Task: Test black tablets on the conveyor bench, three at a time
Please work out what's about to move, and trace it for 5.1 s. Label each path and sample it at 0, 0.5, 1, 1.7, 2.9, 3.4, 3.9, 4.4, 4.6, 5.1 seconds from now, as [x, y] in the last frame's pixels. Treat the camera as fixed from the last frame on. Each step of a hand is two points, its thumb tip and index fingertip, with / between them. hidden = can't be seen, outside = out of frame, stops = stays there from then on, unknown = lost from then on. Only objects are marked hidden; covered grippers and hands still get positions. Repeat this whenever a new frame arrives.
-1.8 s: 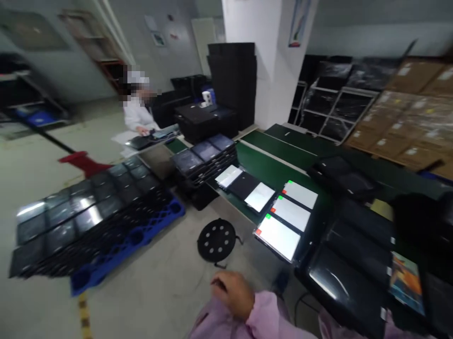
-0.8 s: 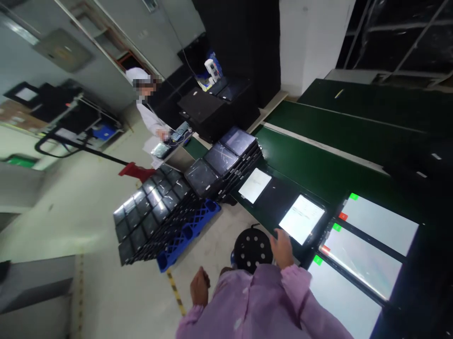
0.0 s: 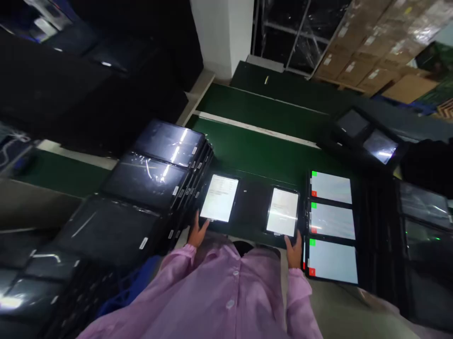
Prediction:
left hand: [208, 218]/[201, 209] [208, 210]/[200, 203] [207, 206]/[200, 201] [218, 218]/[212, 207] [223, 212]/[222, 203] unknown
right hand: [287, 234]/[298, 228] [287, 224]/[299, 219] [287, 225]/[299, 219] [275, 228]/[277, 217] [289, 225]/[291, 216] [300, 224]/[300, 214] [292, 224]/[299, 215] [288, 228]/[291, 219] [278, 237]/[279, 230] [241, 247]/[238, 244]

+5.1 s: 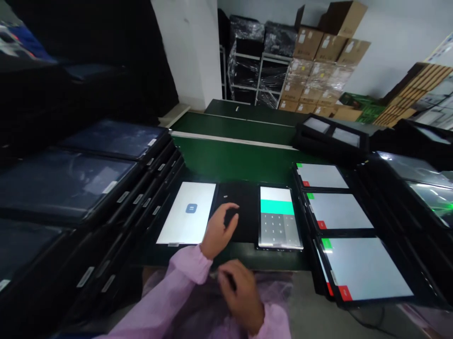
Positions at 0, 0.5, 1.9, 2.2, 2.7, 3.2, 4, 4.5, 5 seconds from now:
left hand: [236, 216]/[237, 206] [280, 216]/[289, 210] [259, 220]/[269, 216] [256, 218]/[265, 214] [197, 216]/[195, 202] [194, 216]/[202, 202] [182, 218]/[189, 205] [168, 225]/[175, 212] [198, 213]/[205, 202]
right hand: [225, 276]/[219, 272] [295, 215]/[292, 205] [290, 214]/[287, 206] [290, 213]/[288, 206] [301, 233]/[306, 225] stops

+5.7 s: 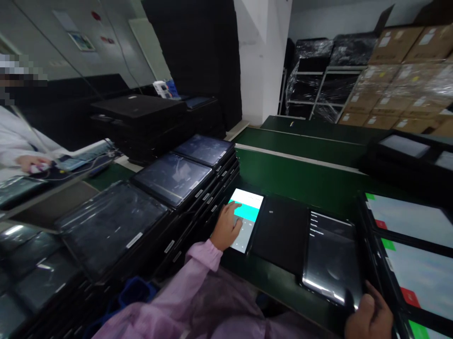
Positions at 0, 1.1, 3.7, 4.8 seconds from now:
left hand: [236, 218]/[242, 206] [229, 209]/[233, 198] [222, 221]/[221, 206] [228, 212]/[230, 202]
right hand: [366, 291]/[368, 282] [358, 286]/[370, 279] [345, 275]/[365, 265] [319, 245]/[318, 232]

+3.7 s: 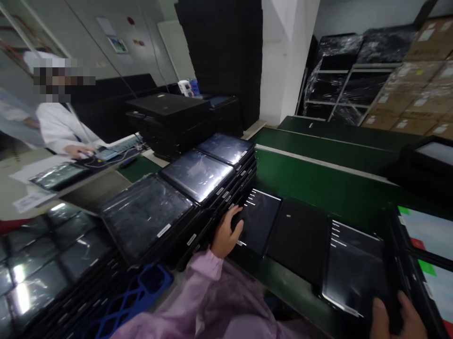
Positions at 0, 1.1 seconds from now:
left hand: [241, 220]/[239, 205] [246, 212]/[248, 202]
right hand: [373, 295]/[395, 286] [343, 257]/[342, 244]

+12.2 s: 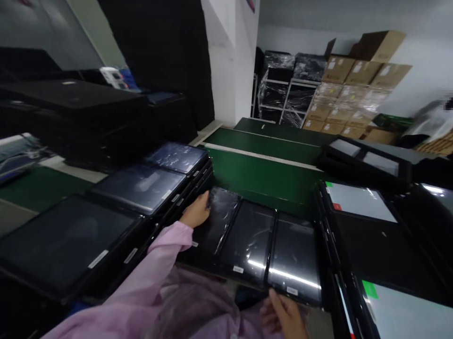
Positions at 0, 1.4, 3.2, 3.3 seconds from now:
left hand: [215, 209]/[218, 194] [239, 202]/[242, 198] unknown
right hand: [273, 293]/[268, 307] [305, 230]/[313, 227] unknown

